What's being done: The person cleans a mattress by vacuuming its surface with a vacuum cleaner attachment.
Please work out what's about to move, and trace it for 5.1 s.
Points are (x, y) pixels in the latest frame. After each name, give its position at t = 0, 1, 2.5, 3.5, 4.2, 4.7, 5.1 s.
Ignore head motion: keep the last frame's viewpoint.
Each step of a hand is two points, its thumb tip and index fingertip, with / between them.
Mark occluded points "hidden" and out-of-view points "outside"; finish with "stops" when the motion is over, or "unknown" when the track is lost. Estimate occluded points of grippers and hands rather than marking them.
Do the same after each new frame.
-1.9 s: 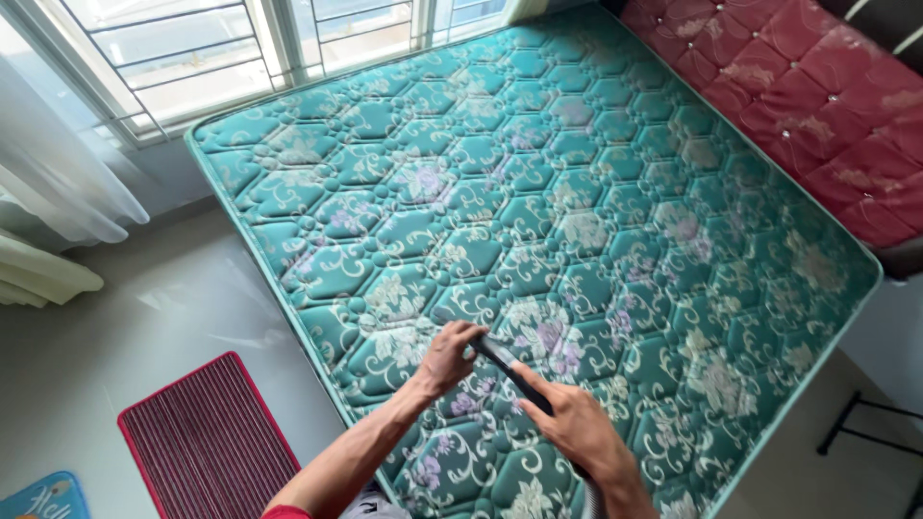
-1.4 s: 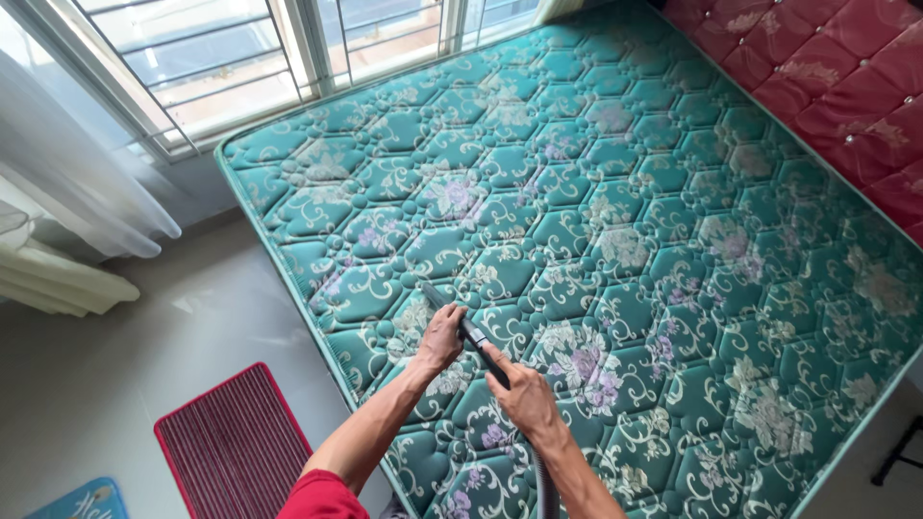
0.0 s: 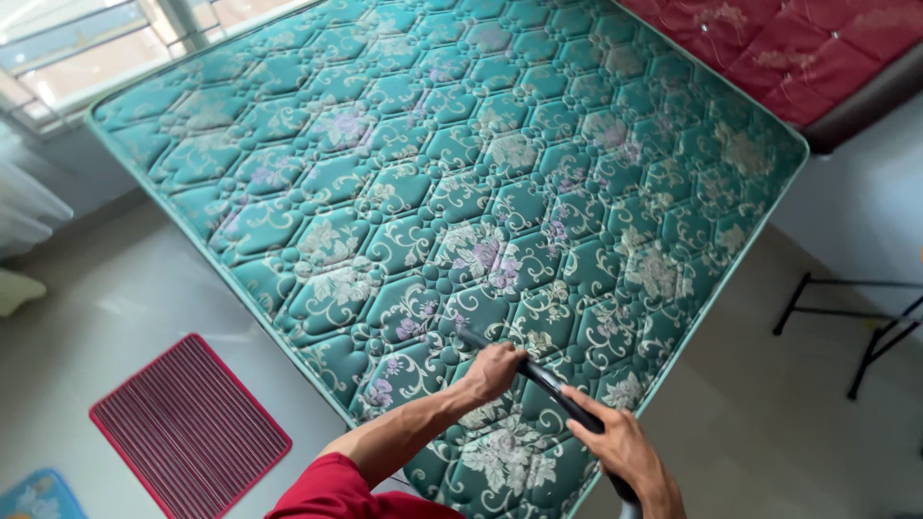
vacuum hose with black handle and nozzle: (544, 379) (437, 274) (443, 275) (549, 369) (429, 216) (389, 202) (413, 220)
left hand: (514, 365)/(526, 360) (420, 276)/(431, 256) (430, 276)/(436, 256) (516, 365)/(533, 350) (404, 219)/(415, 200) (372, 206)/(379, 189) (397, 225)/(405, 208)
right hand: (569, 420)/(564, 380) (443, 301)/(443, 269) (450, 297)/(447, 268) (566, 398)/(560, 366) (440, 247)/(439, 210) (397, 226)/(391, 196) (424, 245)/(417, 213)

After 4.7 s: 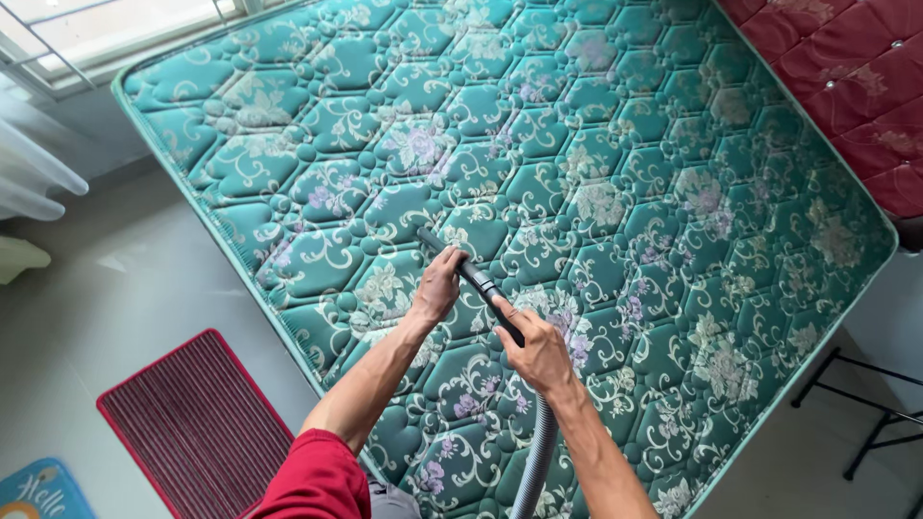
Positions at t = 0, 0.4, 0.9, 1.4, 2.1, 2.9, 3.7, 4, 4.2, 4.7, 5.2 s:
vacuum hose with black handle and nozzle: (483, 285) (509, 312) (588, 409) (666, 512) (561, 343) (514, 290) (622, 430) (676, 498) (688, 515) (640, 420) (527, 255)
left hand: (454, 273)/(465, 256) (480, 298)/(492, 282) (547, 386)/(565, 373) (618, 477)/(633, 470) (524, 321)/(537, 301) (483, 277)/(493, 260) (584, 404)/(598, 390) (623, 453)/(637, 446) (639, 476)/(652, 468) (595, 391)/(614, 377) (510, 252)/(514, 225)
right hand: (500, 333)/(497, 295) (531, 363)/(528, 325) (615, 470)/(613, 427) outside (585, 402)/(585, 363) (530, 333)/(530, 298) (655, 497)/(655, 457) outside outside (673, 488)/(674, 442) (538, 298)/(540, 262)

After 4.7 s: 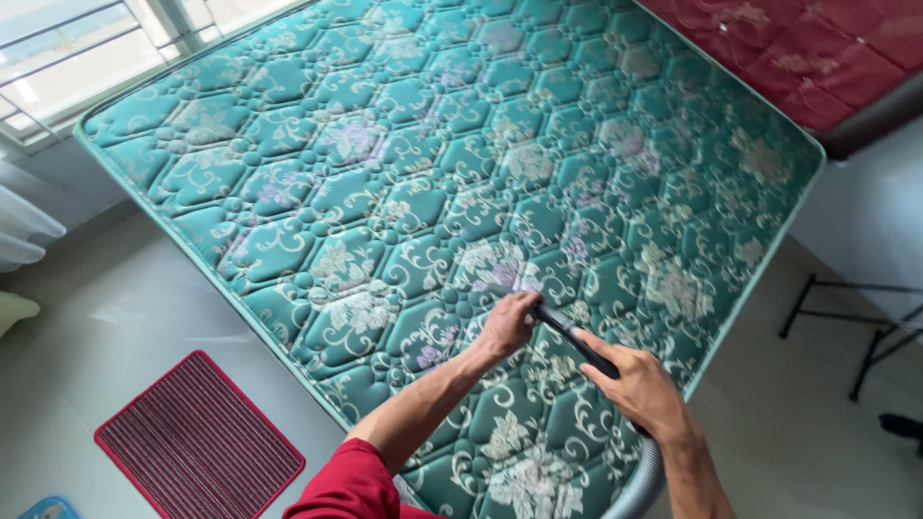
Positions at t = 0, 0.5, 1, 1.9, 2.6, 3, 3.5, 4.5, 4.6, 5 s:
vacuum hose with black handle and nozzle: (561, 326) (442, 205) (446, 216) (582, 355) (630, 366) (532, 248) (463, 192) (572, 324) (585, 340) (622, 378)
left hand: (530, 319)/(543, 301) (435, 212)/(433, 186) (435, 223)/(437, 201) (562, 351)/(568, 333) (606, 365)/(614, 342) (513, 248)/(518, 231) (452, 200)/(452, 178) (547, 317)/(553, 298) (559, 332)/(565, 312) (591, 372)/(601, 353)
right hand: (585, 367)/(578, 326) (449, 233)/(444, 200) (458, 245)/(455, 215) (610, 402)/(605, 363) (645, 420)/(649, 367) (547, 296)/(555, 251) (476, 225)/(470, 188) (592, 367)/(593, 329) (605, 386)/(606, 346) (652, 430)/(648, 387)

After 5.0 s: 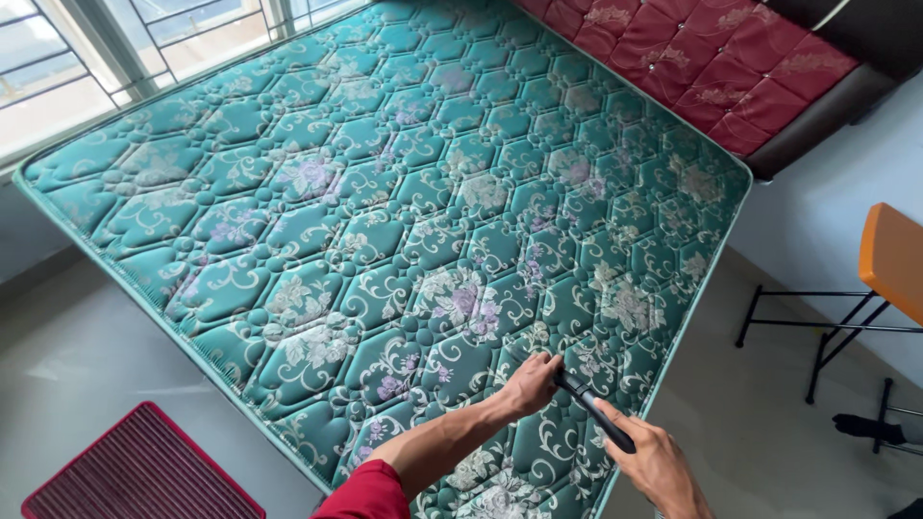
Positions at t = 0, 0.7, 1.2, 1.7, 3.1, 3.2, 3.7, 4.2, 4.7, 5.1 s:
vacuum hose with black handle and nozzle: (578, 391) (452, 258) (424, 219) (421, 222) (574, 366) (567, 363) (449, 248) (400, 229) (461, 283) (529, 347)
left hand: (552, 388)/(559, 369) (435, 258)/(440, 240) (413, 226)/(415, 206) (411, 229)/(411, 208) (551, 365)/(553, 345) (544, 358)/(548, 336) (437, 248)/(437, 229) (388, 235)/(391, 216) (446, 288)/(445, 267) (503, 346)/(509, 324)
right hand: (607, 439)/(601, 396) (468, 288)/(459, 252) (436, 249)/(428, 217) (433, 247)/(424, 218) (583, 397)/(582, 362) (580, 389)/(577, 353) (463, 278)/(454, 243) (408, 253)/(404, 224) (473, 307)/(467, 279) (551, 382)/(545, 349)

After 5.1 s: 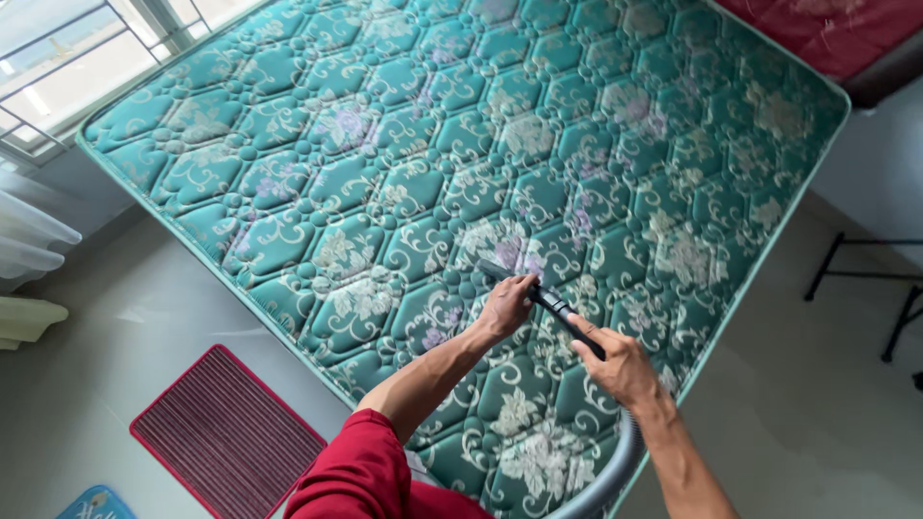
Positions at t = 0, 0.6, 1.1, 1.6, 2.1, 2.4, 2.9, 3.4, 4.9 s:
vacuum hose with black handle and nozzle: (555, 307) (620, 364) (490, 255) (410, 212) (445, 246) (509, 293) (602, 381) (517, 280) (483, 287)
left hand: (528, 303)/(535, 281) (595, 361)/(597, 339) (471, 259)/(475, 236) (393, 213)/(399, 191) (430, 246)/(431, 225) (487, 290)/(491, 269) (570, 370)/(571, 349) (492, 280)/(494, 257) (464, 277)/(464, 260)
right hand: (576, 344)/(570, 311) (646, 402)/(637, 364) (501, 284)/(493, 252) (418, 241)/(414, 210) (456, 273)/(447, 243) (526, 329)/(518, 297) (623, 423)/(614, 381) (534, 320)/(526, 282) (494, 314)/(486, 282)

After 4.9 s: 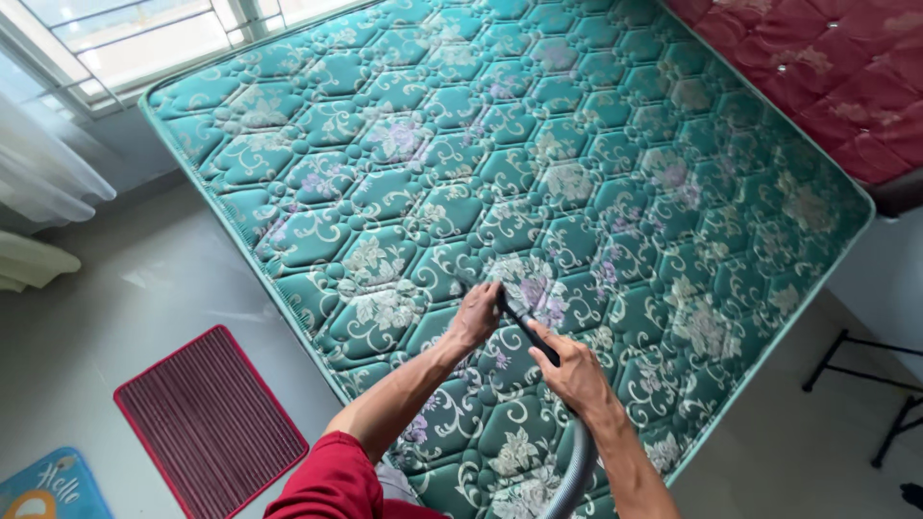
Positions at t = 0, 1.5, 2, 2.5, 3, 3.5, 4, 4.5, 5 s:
vacuum hose with black handle and nozzle: (519, 320) (446, 252) (448, 258) (494, 347) (567, 438) (563, 401) (455, 289) (426, 251) (456, 280)
left hand: (496, 308)/(500, 291) (427, 254)/(439, 234) (433, 257)/(442, 238) (468, 335)/(480, 318) (535, 418)/(550, 401) (527, 381)/(543, 366) (433, 289)/(444, 267) (408, 246)/(416, 231) (436, 275)/(442, 257)
right hand: (532, 349)/(530, 316) (457, 287)/(457, 256) (456, 286)/(455, 255) (514, 386)/(512, 354) (592, 501)/(589, 457) (587, 460)/(583, 414) (469, 328)/(467, 291) (435, 286)/(433, 253) (470, 315)/(466, 282)

